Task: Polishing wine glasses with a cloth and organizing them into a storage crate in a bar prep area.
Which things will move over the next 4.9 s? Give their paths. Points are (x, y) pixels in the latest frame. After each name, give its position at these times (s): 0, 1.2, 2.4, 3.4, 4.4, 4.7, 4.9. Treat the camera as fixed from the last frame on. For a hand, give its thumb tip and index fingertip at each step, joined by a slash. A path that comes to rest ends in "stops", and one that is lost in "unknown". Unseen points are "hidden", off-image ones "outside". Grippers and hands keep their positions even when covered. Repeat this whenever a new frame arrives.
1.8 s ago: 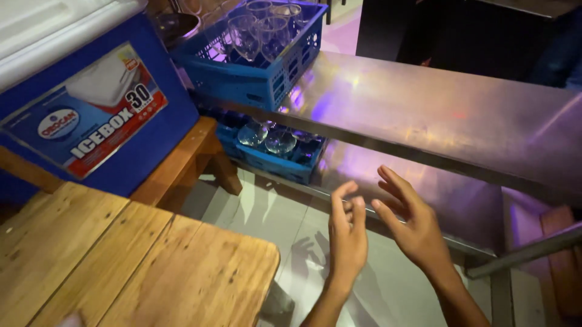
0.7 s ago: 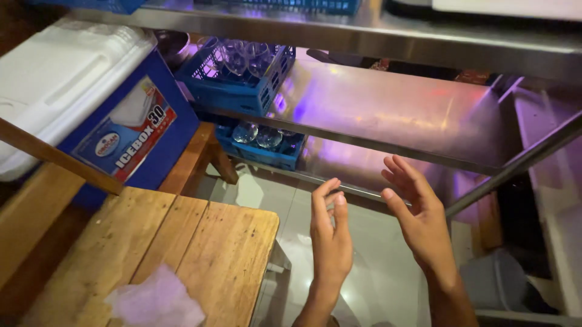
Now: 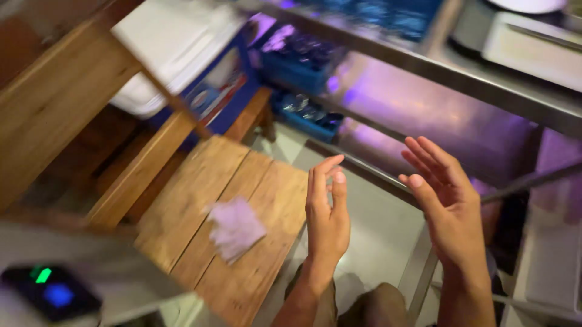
left hand: (338, 174)/(340, 158) outside outside outside (294, 122)/(297, 108) (317, 90)/(318, 82) (329, 75)/(328, 68)
right hand: (411, 178)/(422, 139) outside outside (404, 307)/(377, 196) (514, 120)/(523, 80) (494, 109)/(504, 77) (486, 98)/(496, 68)

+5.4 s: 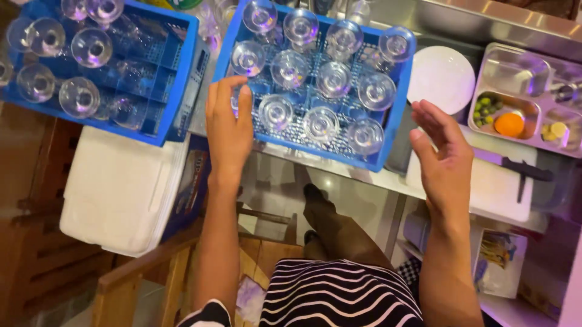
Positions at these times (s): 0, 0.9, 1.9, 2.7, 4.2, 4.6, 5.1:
blue plastic glass crate: (314, 89) (325, 99) (324, 99) (325, 101) (290, 167) (278, 182) (270, 188)
left hand: (245, 88)/(241, 79) (247, 60)/(246, 64) (242, 53)/(242, 64) (235, 61)/(237, 71) (182, 154)/(188, 163) (170, 174)/(176, 186) (165, 186)/(172, 196)
right hand: (412, 134)/(424, 104) (416, 108)/(429, 90) (410, 98)/(416, 81) (403, 99)/(413, 82) (373, 138)/(376, 117) (364, 148)/(366, 125) (353, 152)/(354, 129)

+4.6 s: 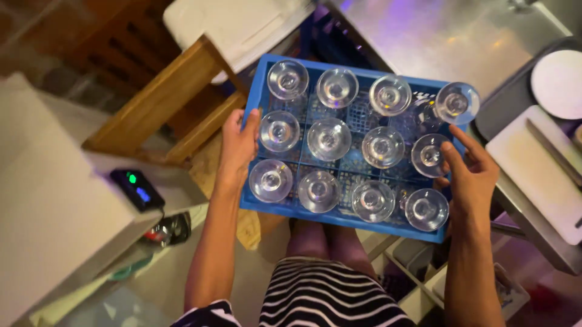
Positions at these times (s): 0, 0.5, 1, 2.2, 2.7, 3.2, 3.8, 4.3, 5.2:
blue plastic glass crate: (349, 150) (340, 153) (329, 157) (317, 171) (290, 173) (217, 207) (151, 240) (125, 236) (132, 230)
left hand: (256, 111)/(255, 124) (247, 120)/(247, 132) (236, 127)/(235, 139) (219, 144)/(221, 155) (188, 166)/(191, 174) (111, 230)/(120, 233) (57, 287)/(70, 291) (40, 289)/(53, 294) (53, 282)/(69, 289)
right hand: (442, 146)/(451, 128) (431, 146)/(439, 127) (417, 148)/(423, 129) (401, 157)/(405, 140) (371, 145)/(373, 128) (290, 155)/(289, 137) (211, 173)/(210, 157) (178, 164)/(176, 155) (176, 161)/(175, 153)

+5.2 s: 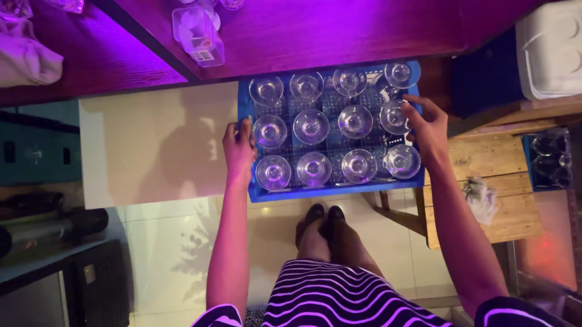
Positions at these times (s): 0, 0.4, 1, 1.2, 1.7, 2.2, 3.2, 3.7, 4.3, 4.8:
small white cloth: (480, 201) (480, 201) (480, 201) (480, 201) (480, 201) (480, 201) (489, 191) (500, 195) (485, 217) (407, 256)
left hand: (247, 121)/(247, 133) (247, 121)/(249, 131) (246, 171)/(229, 164) (299, 199)/(280, 190) (448, 227)/(448, 215) (521, 246)/(523, 233) (471, 199)/(457, 185) (487, 197)/(480, 189) (464, 216)/(454, 202) (398, 254)/(386, 223)
right hand: (405, 107)/(403, 99) (400, 100)/(399, 94) (410, 161)/(432, 140) (410, 193)/(439, 167) (487, 235)/(537, 211) (564, 273)/outside (490, 205)/(511, 200) (502, 208)/(511, 192) (482, 225)/(500, 198) (397, 273)/(409, 229)

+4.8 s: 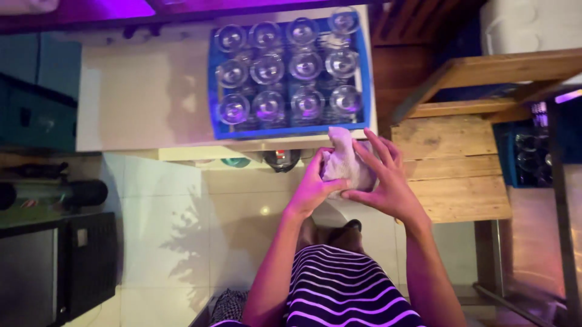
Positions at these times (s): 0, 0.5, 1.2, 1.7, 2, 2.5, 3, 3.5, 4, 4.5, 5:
small white cloth: (346, 163) (251, 182) (231, 151) (235, 108) (164, 79) stops
clear stemmed wine glass: (234, 109) (234, 109) (234, 109) (234, 109) (234, 109) (234, 109) (272, 130) (275, 127) (272, 132) (280, 137) (259, 134)
left hand: (348, 182)/(338, 154) (288, 185)/(266, 141) (254, 164)/(240, 148) (246, 135)/(239, 127) (257, 131)/(228, 107) (268, 137)/(244, 104) (271, 143)/(233, 99) (272, 134)/(235, 95) (277, 128)/(259, 99) (278, 162)/(266, 147) (247, 152)/(248, 123)
right hand: (344, 198)/(353, 144) (291, 189)/(292, 177) (281, 170)/(283, 145) (264, 147)/(284, 125) (257, 151)/(278, 121) (263, 146)/(283, 103) (260, 142)/(276, 97) (261, 138)/(286, 89) (259, 145)/(286, 92) (279, 113)/(286, 102) (235, 140)/(256, 101)

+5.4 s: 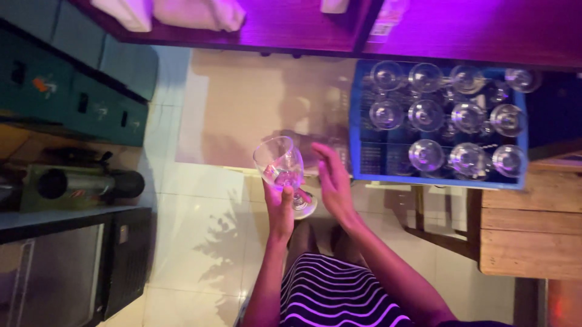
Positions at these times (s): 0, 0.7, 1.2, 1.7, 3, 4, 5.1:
blue plastic glass crate: (438, 124) (438, 124) (438, 124) (438, 124) (438, 124) outside outside
clear stemmed wine glass: (284, 174) (278, 166) (278, 157) (279, 155) (249, 142) stops
left hand: (288, 189)/(278, 159) (291, 178)/(271, 159) (291, 172)/(261, 142) (289, 169)/(263, 140) (329, 130)/(308, 117) (337, 135)/(339, 135) (385, 143)/(383, 137)
right hand: (319, 163)/(315, 145) (300, 156)/(301, 136) (283, 177)/(294, 134) (283, 174)/(294, 133) (518, 129)/(534, 116) (519, 123)/(519, 114) (574, 149)/(575, 140)

